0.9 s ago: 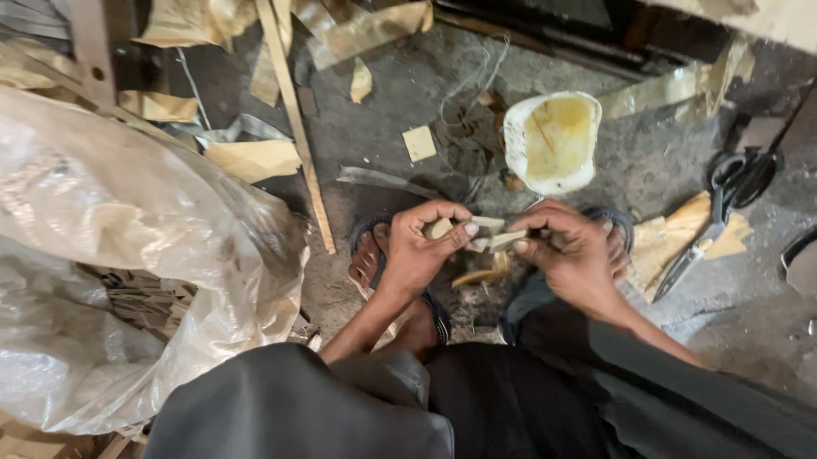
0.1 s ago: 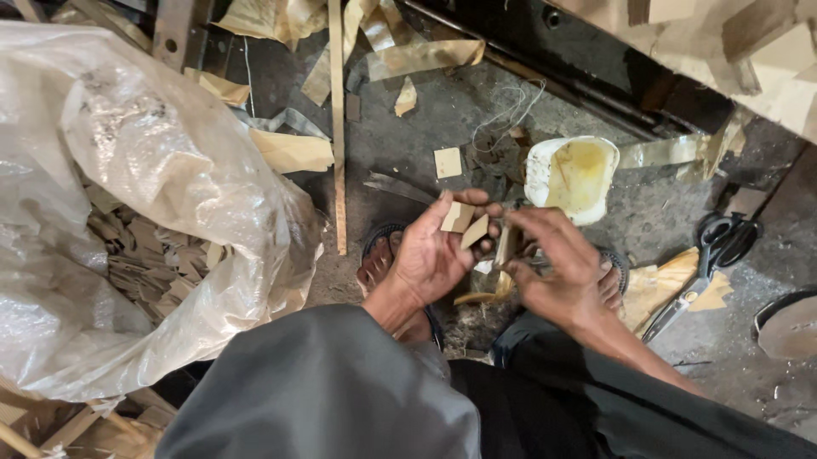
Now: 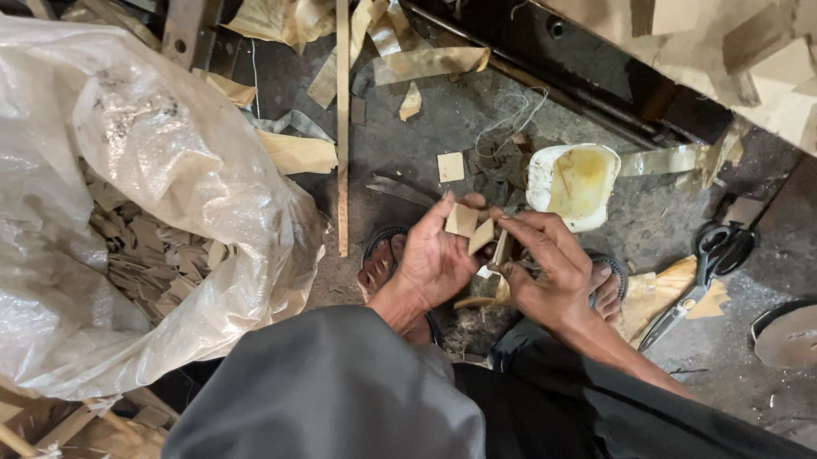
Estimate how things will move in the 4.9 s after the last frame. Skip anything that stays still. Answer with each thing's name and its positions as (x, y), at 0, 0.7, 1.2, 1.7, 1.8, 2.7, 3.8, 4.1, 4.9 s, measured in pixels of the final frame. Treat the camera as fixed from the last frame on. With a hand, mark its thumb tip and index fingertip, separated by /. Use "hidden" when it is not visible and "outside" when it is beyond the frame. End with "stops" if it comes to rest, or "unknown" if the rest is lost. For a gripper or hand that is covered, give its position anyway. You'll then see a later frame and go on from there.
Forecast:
stack of small cardboard squares: (500, 247) (493, 230) (476, 240) (472, 239) (472, 241) hidden (480, 242) stops
left hand: (450, 195)/(478, 199) (469, 210)/(478, 189) (456, 195)/(506, 186) (447, 200)/(498, 215) (444, 202)/(496, 215) (452, 242)/(450, 228) (240, 161)/(204, 132) unknown
right hand: (511, 261)/(506, 218) (478, 245)/(491, 205) (495, 250)/(473, 215) (496, 248)/(470, 213) (497, 251)/(469, 216) (487, 240)/(466, 210) (467, 273)/(472, 224) (466, 278)/(471, 226) (468, 276)/(481, 223)

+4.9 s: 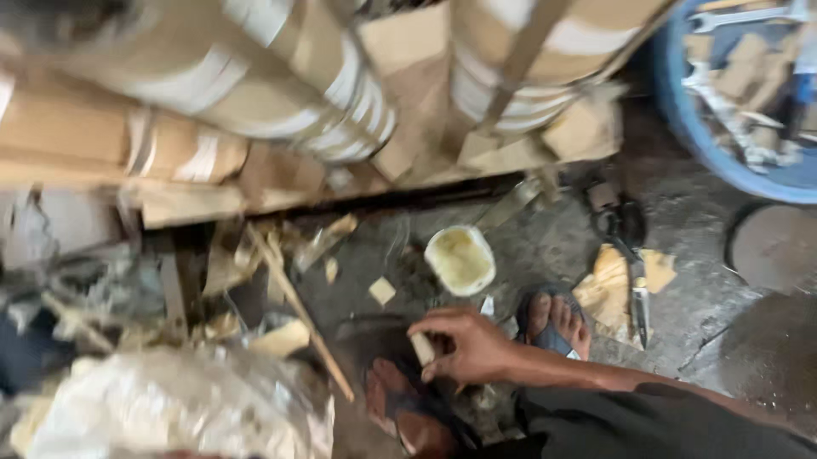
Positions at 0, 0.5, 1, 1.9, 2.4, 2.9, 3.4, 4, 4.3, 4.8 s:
stack of small cardboard squares: (423, 347) (442, 339) (452, 334) (417, 350) (411, 323) (417, 315) (444, 352) (452, 356) (456, 340) (457, 331)
handful of loose cardboard squares: hidden outside (334, 304) stops
small bunch of cardboard squares: hidden hidden hidden (350, 335) (382, 322) (398, 316) hidden hidden hidden hidden
right hand: (428, 380)/(413, 333) (448, 364)/(429, 328) (456, 361)/(437, 324) (426, 370)/(399, 335) (410, 345)/(395, 306) (415, 338)/(406, 299) (447, 370)/(422, 330) (468, 371)/(444, 334) (463, 361)/(443, 324) (459, 354)/(443, 313)

